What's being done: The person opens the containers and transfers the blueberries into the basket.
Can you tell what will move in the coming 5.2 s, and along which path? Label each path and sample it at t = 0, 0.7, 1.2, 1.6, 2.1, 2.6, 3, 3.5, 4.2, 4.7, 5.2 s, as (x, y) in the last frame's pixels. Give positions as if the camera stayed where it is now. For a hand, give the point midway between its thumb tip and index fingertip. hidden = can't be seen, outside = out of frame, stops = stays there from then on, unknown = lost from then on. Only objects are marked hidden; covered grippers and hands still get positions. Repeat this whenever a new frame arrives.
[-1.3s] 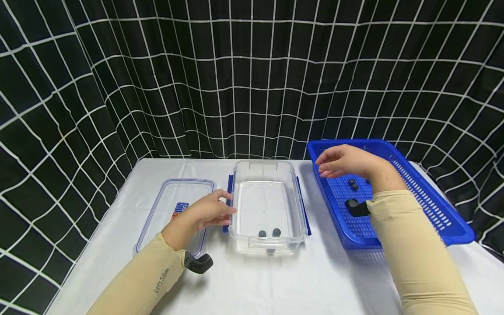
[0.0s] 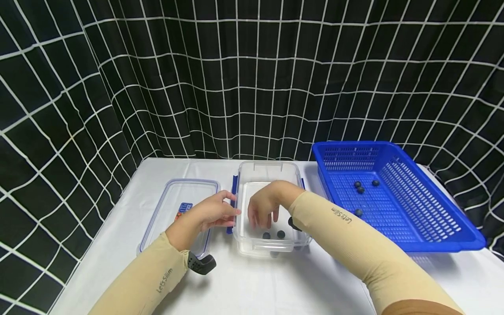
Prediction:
blueberry: (266, 235) (265, 234) (264, 212) (278, 191) (327, 180) (360, 189) (365, 192) (373, 198) (371, 203) stops
right hand: (270, 221) (274, 226) (274, 207) (287, 188) (328, 177) (361, 186) (366, 189) (371, 194) (365, 182) (325, 179) (284, 200)

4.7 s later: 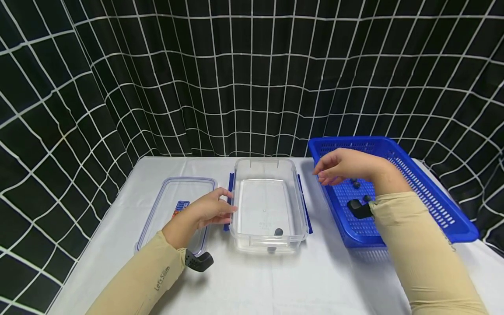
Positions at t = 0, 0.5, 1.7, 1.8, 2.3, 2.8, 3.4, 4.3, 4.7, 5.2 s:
blueberry: (271, 250) (271, 250) hidden hidden (261, 223) (289, 185) (342, 175) (357, 191) hidden hidden
right hand: (321, 175) (281, 197) (273, 235) (273, 235) (270, 217) (296, 182) (340, 170) (359, 184) (356, 181) (339, 168)

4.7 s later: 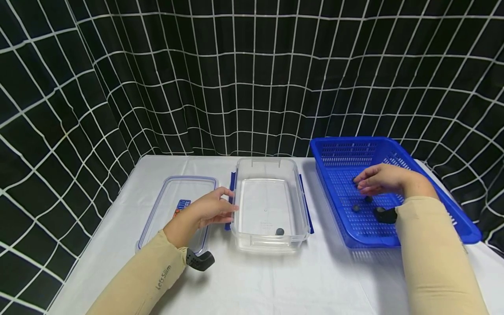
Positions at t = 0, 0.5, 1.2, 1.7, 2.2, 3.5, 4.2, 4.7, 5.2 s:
blueberry: (280, 232) (280, 232) (280, 232) (280, 232) (280, 232) (280, 232) (280, 232) (244, 215) (241, 202)
right hand: (358, 181) (341, 168) (291, 185) (279, 211) (290, 222) (260, 231) (257, 202) (258, 204) (255, 196)

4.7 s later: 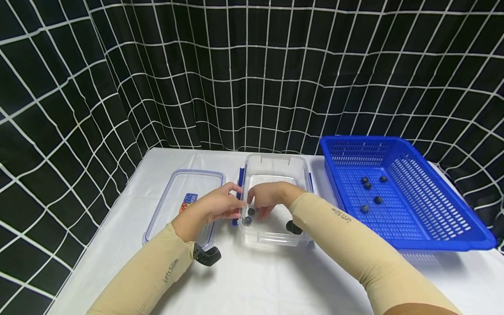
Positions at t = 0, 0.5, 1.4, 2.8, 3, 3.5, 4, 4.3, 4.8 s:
blueberry: (251, 212) (249, 199) (250, 191) (352, 161) (369, 163) (382, 170) (367, 201) (367, 201) hidden
right hand: (265, 202) (263, 194) (261, 190) (352, 161) (366, 162) (379, 167) (383, 168) (370, 160) (321, 159)

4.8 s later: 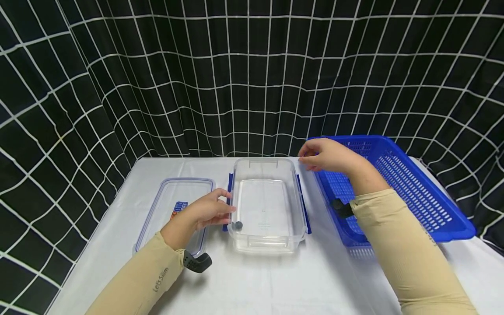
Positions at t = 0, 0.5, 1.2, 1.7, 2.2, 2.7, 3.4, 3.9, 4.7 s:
blueberry: (239, 226) (239, 226) (239, 226) (239, 226) (239, 217) (238, 199) (256, 168) (313, 147) (366, 171)
right hand: (306, 160) (265, 180) (253, 197) (255, 209) (254, 211) (252, 196) (267, 168) (317, 149) (366, 169)

